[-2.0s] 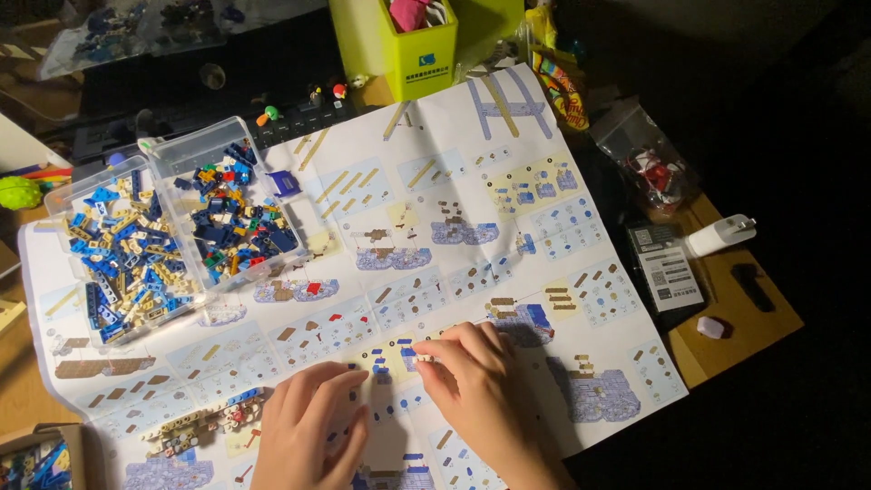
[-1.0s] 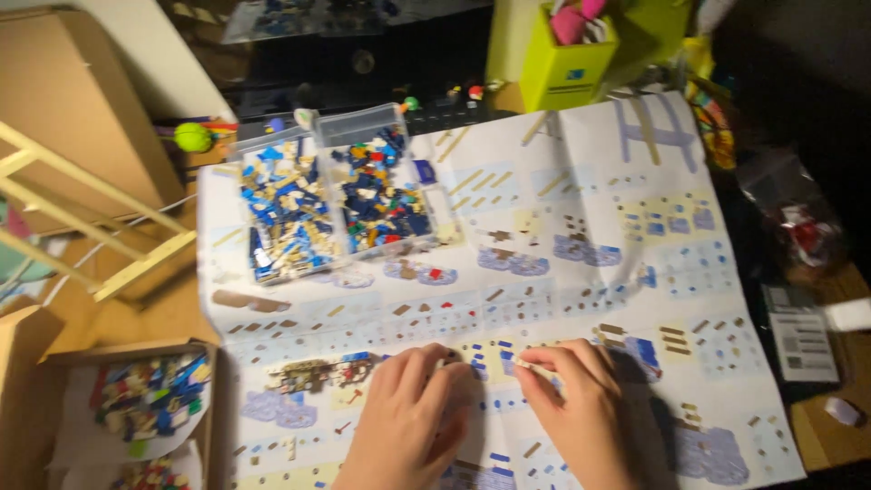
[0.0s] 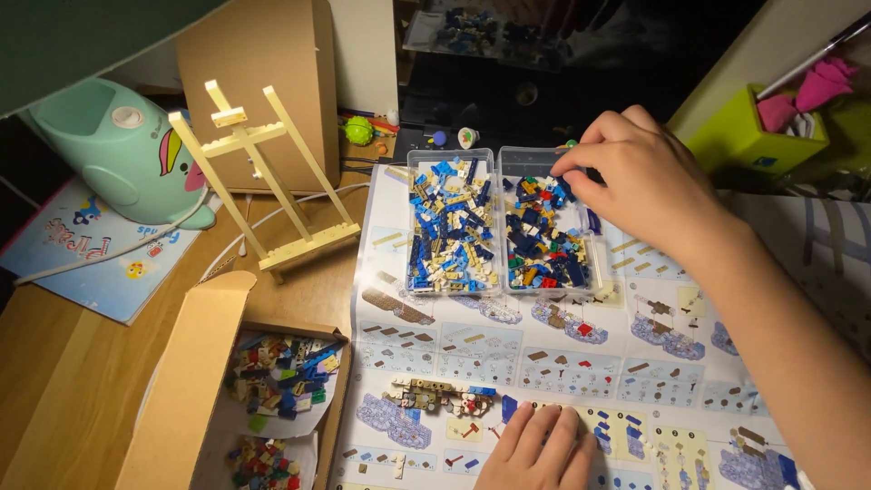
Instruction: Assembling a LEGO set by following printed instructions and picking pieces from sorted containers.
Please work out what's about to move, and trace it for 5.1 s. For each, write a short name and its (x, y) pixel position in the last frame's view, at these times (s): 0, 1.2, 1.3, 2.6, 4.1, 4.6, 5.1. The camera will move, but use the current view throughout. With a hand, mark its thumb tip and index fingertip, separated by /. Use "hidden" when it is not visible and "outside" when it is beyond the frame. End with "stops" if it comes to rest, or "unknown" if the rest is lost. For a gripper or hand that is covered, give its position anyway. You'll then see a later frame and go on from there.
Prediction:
right hand: (571, 174)/(557, 176) (580, 171)/(547, 165) (584, 169)/(553, 171) (587, 170)/(547, 159) (594, 228)/(545, 231) (594, 228)/(546, 226) (593, 225)/(545, 222)

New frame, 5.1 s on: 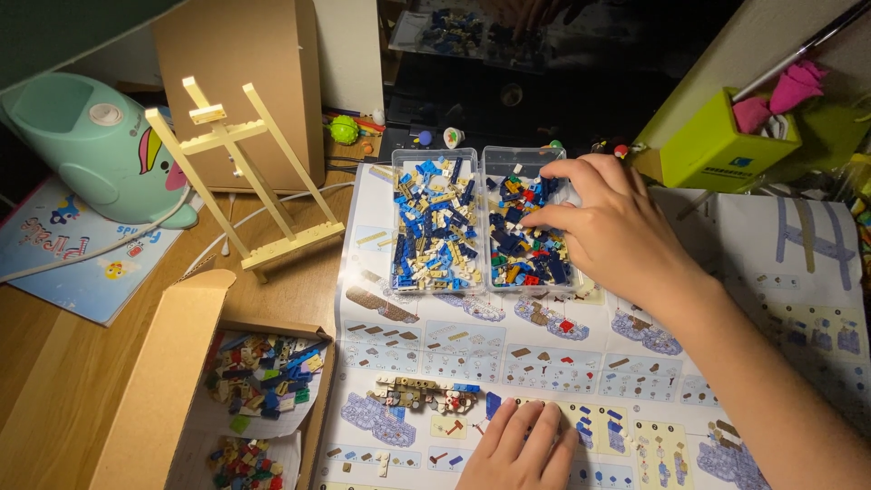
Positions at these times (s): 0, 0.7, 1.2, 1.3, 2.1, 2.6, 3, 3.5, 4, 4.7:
cardboard box with hinged lid: (218, 395) (218, 395) (218, 395) (218, 395) (218, 395) (224, 433) (164, 449) (116, 436) (146, 426) outside
left hand: (579, 446)/(571, 435) (581, 445)/(573, 438) (583, 442)/(576, 440) (582, 443)/(577, 440) outside outside outside outside outside outside
right hand: (575, 227)/(528, 223) (585, 244)/(521, 250) (563, 254)/(504, 250) (558, 258)/(499, 247) (515, 331)/(487, 308) (376, 461)/(330, 440) (361, 474)/(304, 465) (365, 478)/(307, 468) (368, 473)/(308, 462) (419, 469)/(370, 441)

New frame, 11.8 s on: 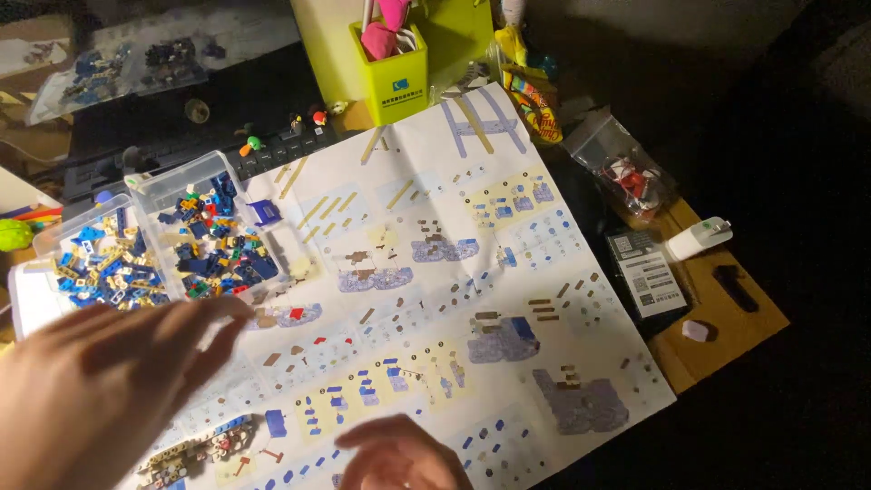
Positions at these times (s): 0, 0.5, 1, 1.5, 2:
small white LEGO piece: hidden hidden hidden (471, 400) (409, 383)
left hand: (245, 346)/(246, 319) (418, 441)/(392, 429) (414, 448)/(408, 430) (384, 452)/(381, 443) (429, 474)/(408, 400)
right hand: outside/(345, 428) (434, 419)/(400, 401) (430, 417)/(414, 410) (471, 412)/(462, 386) (431, 391)/(417, 377)

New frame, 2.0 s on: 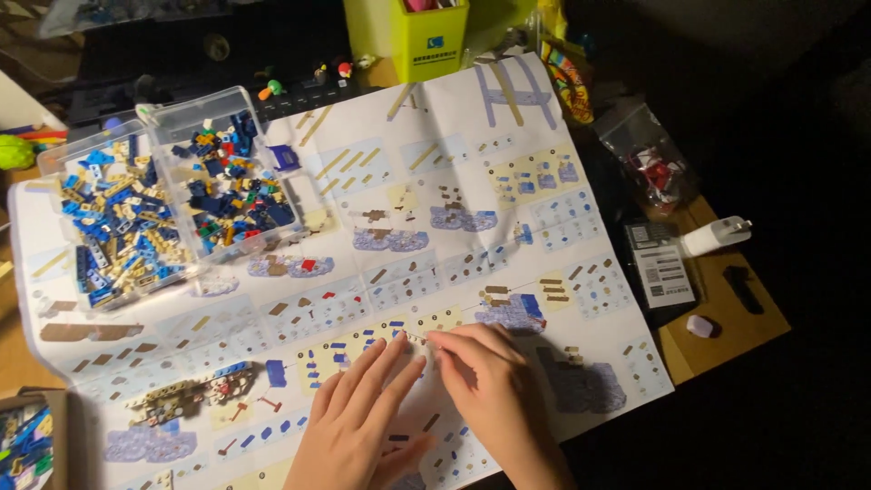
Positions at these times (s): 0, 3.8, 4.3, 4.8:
small light blue LEGO piece: hidden (66, 253) (238, 408) (232, 410)
left hand: (433, 434)/(421, 358) (269, 398)/(283, 353) (190, 436)/(252, 350) (176, 438)/(255, 350)
right hand: (444, 352)/(431, 336) (82, 264)/(71, 245) (156, 243)/(153, 231) (152, 232)/(150, 217)

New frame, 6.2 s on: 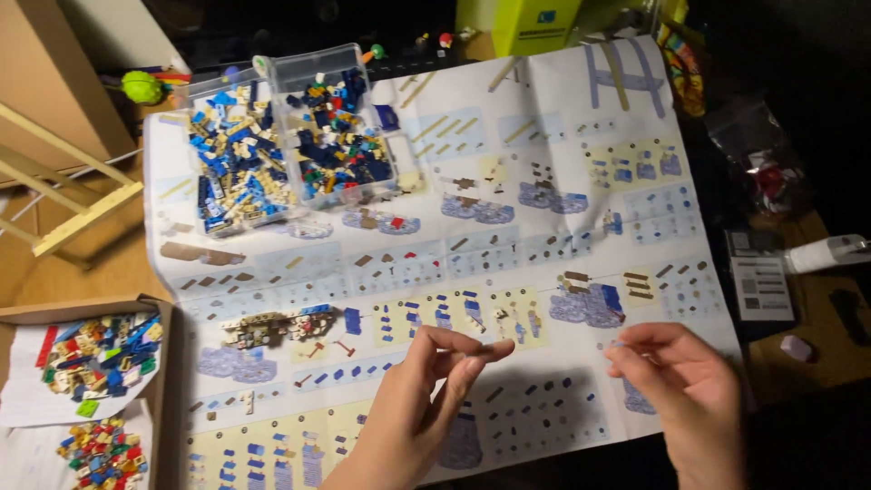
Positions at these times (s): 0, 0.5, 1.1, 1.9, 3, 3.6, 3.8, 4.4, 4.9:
small light blue LEGO piece: hidden hidden hidden (490, 352) (503, 332) (503, 332) hidden hidden hidden
small light blue LEGO piece: (612, 344) (529, 339) (529, 332) (509, 341) (509, 334) (509, 334) hidden hidden hidden
left hand: (469, 361)/(475, 357) (514, 376)/(511, 368) (512, 358)/(503, 352) (484, 355)/(478, 345) (421, 323)/(412, 315) (287, 292)/(257, 228) (229, 283)/(229, 232) (166, 292)/(208, 230) (166, 293)/(214, 233)
right hand: (617, 351)/(623, 338) (535, 344)/(528, 332) (523, 334)/(523, 317) (518, 348)/(515, 334) (513, 346)/(519, 336) (319, 173)/(304, 156) (264, 149)/(254, 139) (266, 158)/(261, 144) (260, 157)/(258, 146)

